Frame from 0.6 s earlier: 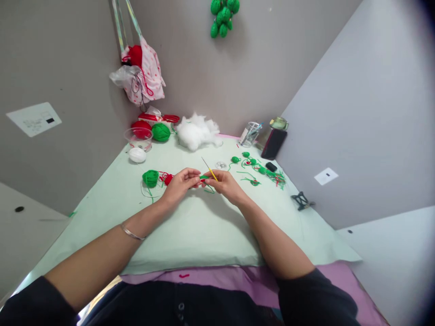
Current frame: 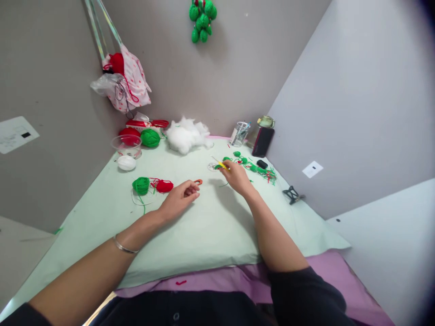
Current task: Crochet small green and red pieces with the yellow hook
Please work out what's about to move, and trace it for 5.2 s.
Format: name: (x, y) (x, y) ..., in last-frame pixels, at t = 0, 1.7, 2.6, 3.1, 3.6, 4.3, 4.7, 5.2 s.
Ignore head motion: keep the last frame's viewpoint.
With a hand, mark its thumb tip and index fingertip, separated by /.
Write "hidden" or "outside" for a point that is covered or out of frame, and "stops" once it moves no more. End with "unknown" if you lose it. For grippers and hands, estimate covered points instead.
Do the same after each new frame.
yellow crochet hook: (222, 165) (216, 163) (221, 158) (211, 163) (219, 158) (202, 165) (200, 174) (199, 175)
orange thread snips: (197, 182) (154, 166) stops
small green crocheted piece: (218, 167) (247, 181) stops
small metal ring: hidden hidden hidden hidden (213, 165) (192, 175) (192, 181) (191, 182)
left hand: (199, 193)/(197, 192) (192, 190)/(196, 191) (195, 187)/(195, 185) (195, 188)/(195, 186) (195, 188)/(194, 186) (191, 176)/(189, 177) (193, 177)/(195, 179) (193, 181)/(195, 182)
right hand: (217, 169)/(215, 170) (212, 166)/(214, 161) (213, 162)/(216, 158) (209, 168)/(211, 163) (210, 163)/(212, 161) (193, 174)/(194, 175) (190, 184)/(185, 177) (187, 186)/(184, 181)

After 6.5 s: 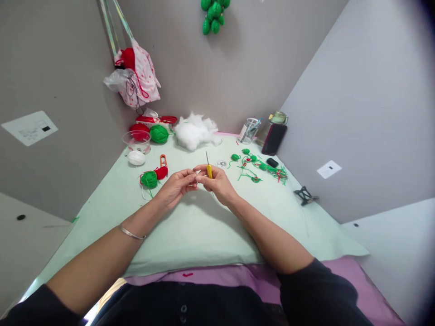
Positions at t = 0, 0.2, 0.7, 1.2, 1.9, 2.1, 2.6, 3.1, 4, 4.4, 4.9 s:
yellow crochet hook: (209, 169) (211, 168) (211, 173) (214, 171) (211, 165) (210, 170) (207, 179) (197, 179) (205, 182) stops
orange thread snips: (163, 161) (163, 161) (163, 161) (163, 161) (163, 161) (163, 161) (163, 161) (163, 161) (198, 160) (222, 177) (218, 182)
small metal ring: (198, 176) (198, 174) (195, 180) (196, 180) (198, 174) (195, 173) (196, 174) (194, 172) (192, 169) (198, 175) (201, 181)
left hand: (200, 174)/(197, 178) (200, 174)/(198, 177) (201, 179)/(198, 183) (201, 180)/(200, 178) (200, 174)/(197, 176) (197, 171)/(192, 173) (198, 174)/(194, 175) (215, 207)/(211, 207) (194, 170)/(190, 172) (200, 175)/(195, 178) (204, 179)/(197, 180)
right hand: (194, 178)/(194, 172) (195, 174)/(199, 172) (194, 182)/(190, 177) (194, 180)/(193, 178) (200, 168)/(195, 166) (207, 168)/(205, 177) (205, 176)/(206, 178) (200, 180)/(196, 179) (201, 163)/(199, 165) (211, 172)/(208, 174) (199, 181)/(203, 181)

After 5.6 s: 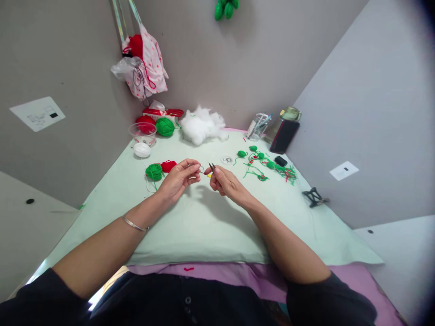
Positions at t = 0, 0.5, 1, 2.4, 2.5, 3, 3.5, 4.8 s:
orange thread snips: (216, 175) (208, 173) (208, 175) (208, 179) (209, 182) (217, 184) (216, 185) (221, 171)
left hand: (202, 165)/(199, 165) (200, 164)/(197, 164) (201, 165)/(201, 165) (206, 169)/(203, 173) (206, 171)/(203, 173) (206, 169)/(203, 172) (207, 170)/(204, 174) (207, 170)/(201, 171)
right hand: (213, 166)/(204, 176) (206, 175)/(202, 176) (205, 175)/(198, 177) (205, 176)/(203, 188) (206, 177)/(203, 189) (211, 175)/(204, 187) (211, 178)/(205, 187) (205, 176)/(209, 171)

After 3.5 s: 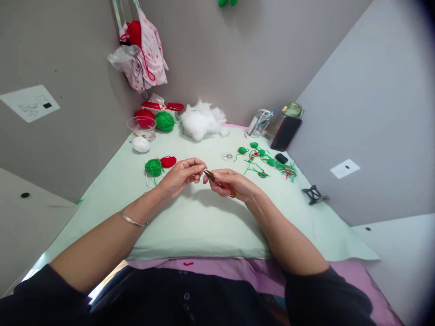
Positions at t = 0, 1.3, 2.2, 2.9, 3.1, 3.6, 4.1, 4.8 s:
orange thread snips: (217, 181) (223, 167) (218, 164) (210, 171) (211, 171) (211, 172) (214, 176) (220, 186)
left hand: (208, 165)/(205, 170) (208, 166)/(202, 167) (206, 163)/(202, 165) (206, 163)/(200, 165) (206, 164)/(200, 165) (206, 164)/(201, 166) (206, 165)/(201, 167) (210, 177)/(204, 177)
right hand: (212, 174)/(205, 183) (206, 172)/(209, 167) (213, 165)/(211, 168) (210, 168)/(206, 180) (211, 168)/(205, 179) (210, 169)/(206, 180) (210, 169)/(207, 182) (212, 176)/(210, 191)

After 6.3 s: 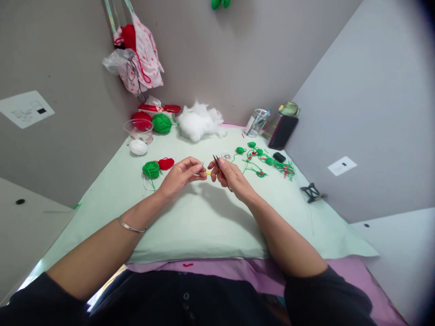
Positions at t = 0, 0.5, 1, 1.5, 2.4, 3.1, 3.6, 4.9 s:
orange thread snips: (220, 168) (211, 171) (209, 173) (212, 175) (211, 174) (218, 184) (225, 164) (218, 175)
right hand: (217, 158)/(209, 170) (208, 169)/(207, 176) (208, 171)/(208, 179) (207, 170)/(208, 180) (207, 170)/(205, 180) (208, 173)/(204, 184) (209, 171)/(211, 167) (205, 174)/(204, 170)

